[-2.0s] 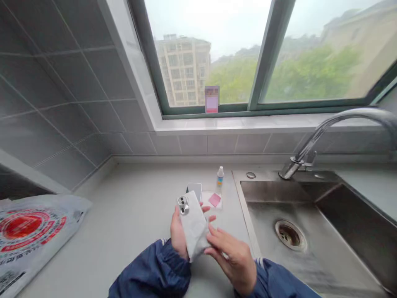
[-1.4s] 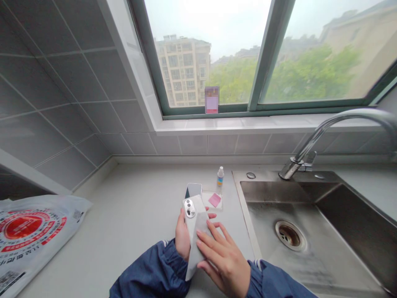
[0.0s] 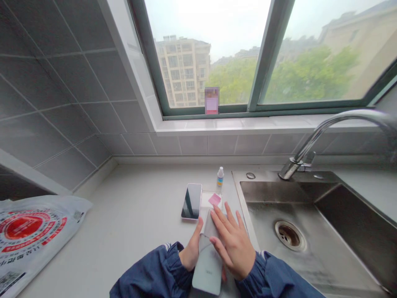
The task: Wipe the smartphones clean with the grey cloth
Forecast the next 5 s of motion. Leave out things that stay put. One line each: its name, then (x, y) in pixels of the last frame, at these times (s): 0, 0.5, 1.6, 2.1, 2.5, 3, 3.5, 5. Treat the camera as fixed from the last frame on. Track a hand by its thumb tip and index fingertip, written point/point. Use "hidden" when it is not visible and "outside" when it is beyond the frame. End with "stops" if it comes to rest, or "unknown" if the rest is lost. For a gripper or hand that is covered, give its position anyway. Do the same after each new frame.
grey cloth: (211, 230) (210, 230) (209, 231) (209, 231) (209, 232) (209, 236) (210, 232) (207, 245)
left hand: (204, 217)/(226, 219) (203, 217)/(223, 215) (200, 214)/(222, 214) (199, 210)/(223, 216) (203, 215)/(223, 216) (199, 210)/(224, 219) (203, 215)/(223, 216) (199, 210)/(223, 219)
right hand: (214, 236)/(212, 212) (215, 238)/(211, 216) (211, 244)/(205, 220) (213, 244)/(204, 225) (207, 253)/(204, 222) (211, 250)/(201, 235) (209, 250)/(204, 222) (205, 269)/(196, 239)

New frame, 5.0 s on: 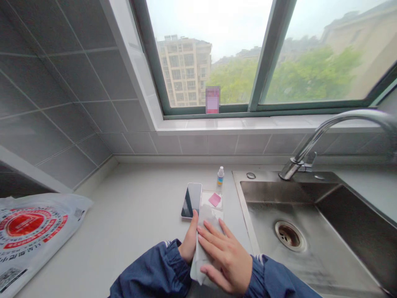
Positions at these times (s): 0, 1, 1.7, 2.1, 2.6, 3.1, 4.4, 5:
white smartphone: (208, 248) (207, 255) (208, 256) (209, 256) (209, 256) (209, 255) (206, 244) (206, 244)
grey cloth: (207, 244) (209, 229) (214, 232) (215, 231) stops
left hand: (199, 209)/(222, 218) (200, 213)/(226, 220) (203, 216)/(230, 225) (203, 216)/(230, 228) (201, 216)/(234, 235) (201, 214)/(230, 225) (197, 210)/(227, 221) (196, 208)/(225, 217)
right hand: (205, 268)/(196, 238) (213, 241)/(205, 221) (218, 232)/(211, 219) (218, 230)/(215, 216) (220, 227)/(217, 213) (221, 227)/(218, 214) (218, 234)/(211, 226) (215, 240)/(208, 235)

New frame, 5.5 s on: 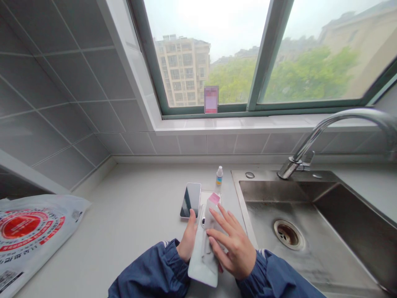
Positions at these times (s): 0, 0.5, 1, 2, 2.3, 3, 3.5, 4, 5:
white smartphone: (205, 245) (205, 245) (205, 247) (203, 237) (203, 239) (205, 241) (208, 254) (207, 245) (197, 228)
grey cloth: (212, 229) (213, 233) (214, 232) (232, 209) (224, 217) (213, 212) (209, 220) (208, 221) (202, 236)
left hand: (196, 209)/(223, 213) (195, 209)/(225, 216) (197, 210)/(225, 216) (187, 208)/(219, 218) (188, 209)/(220, 220) (189, 209)/(222, 219) (195, 215)/(230, 232) (192, 210)/(219, 213) (184, 204)/(211, 209)
right hand: (216, 238)/(207, 235) (217, 231)/(210, 219) (216, 231)/(210, 217) (239, 202)/(227, 199) (224, 218)/(218, 211) (220, 226)/(213, 213) (218, 229)/(212, 211) (211, 248)/(200, 229) (208, 257)/(200, 253)

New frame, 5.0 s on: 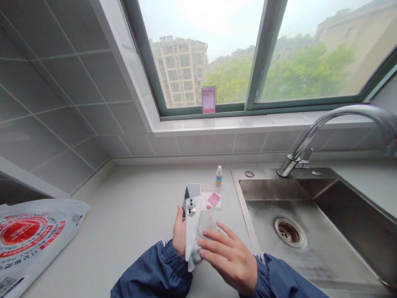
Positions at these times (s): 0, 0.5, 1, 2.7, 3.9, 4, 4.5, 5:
white smartphone: (197, 228) (205, 213) (201, 219) hidden (210, 230) (211, 230) (200, 223) (197, 217)
grey cloth: (202, 236) (223, 226) (225, 237) (195, 238) (192, 241) (195, 240) (213, 223) (216, 220)
left hand: (184, 205)/(211, 209) (192, 211)/(208, 207) unknown
right hand: (209, 257)/(200, 253) (227, 225)/(223, 217) (222, 215)/(218, 218) (204, 286)/(192, 247) (199, 295)/(191, 246) (198, 289)/(192, 243) (219, 232)/(211, 215) (224, 227)/(215, 215)

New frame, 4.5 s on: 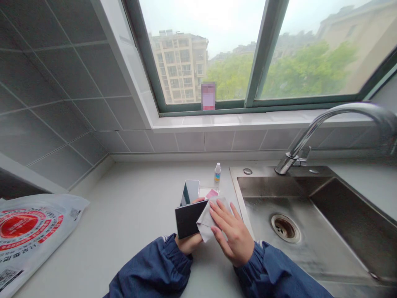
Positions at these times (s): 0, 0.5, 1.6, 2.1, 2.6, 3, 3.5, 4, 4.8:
white smartphone: (197, 218) (194, 212) (194, 215) (197, 205) (212, 231) (213, 230) (215, 227) (213, 227) (207, 223)
grey cloth: (210, 218) (213, 216) (210, 224) (200, 227) (212, 213) (218, 211) (226, 212) (224, 209) (234, 200)
left hand: (207, 225)/(203, 201) (208, 225)/(199, 196) (204, 221)/(205, 203) (194, 214)/(208, 211) (212, 233)/(221, 221) (212, 230)/(223, 238) (206, 219)/(227, 224) (207, 223)/(219, 216) (198, 213)/(211, 205)
right hand: (216, 227)/(209, 211) (221, 222)/(213, 211) (218, 233)/(208, 220) (210, 258)/(200, 225) (214, 239)/(214, 208) (229, 224)/(225, 201) (235, 204)/(232, 198) (232, 202)/(226, 197) (241, 198)/(240, 196)

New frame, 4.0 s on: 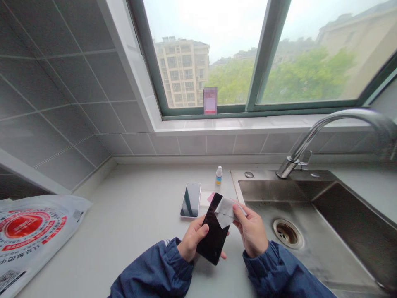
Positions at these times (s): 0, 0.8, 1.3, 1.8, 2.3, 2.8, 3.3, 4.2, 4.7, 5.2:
white smartphone: (215, 229) (209, 226) (205, 232) (200, 220) (196, 208) (195, 208) (199, 212) (197, 211) (196, 210) (202, 215)
grey cloth: (225, 212) (236, 203) (219, 204) (207, 218) (211, 212) (206, 218) (210, 222) (212, 221) (208, 230) (214, 236)
left hand: (209, 226)/(221, 219) (200, 215)/(213, 208) (198, 212)/(211, 211) (189, 204)/(205, 196) (186, 202)/(201, 194) (184, 201)/(200, 196) (190, 206)/(205, 202) (188, 204)/(207, 204) (197, 216)/(199, 200) (206, 220)/(202, 202)
right hand: (234, 205)/(228, 200) (242, 201)/(242, 200) (224, 223)/(218, 205) (216, 238)/(204, 224) (219, 232)/(210, 217) (218, 245)/(205, 227) (214, 240)/(205, 231) (216, 238)/(208, 229) (213, 243)/(206, 234) (214, 235)/(209, 225)

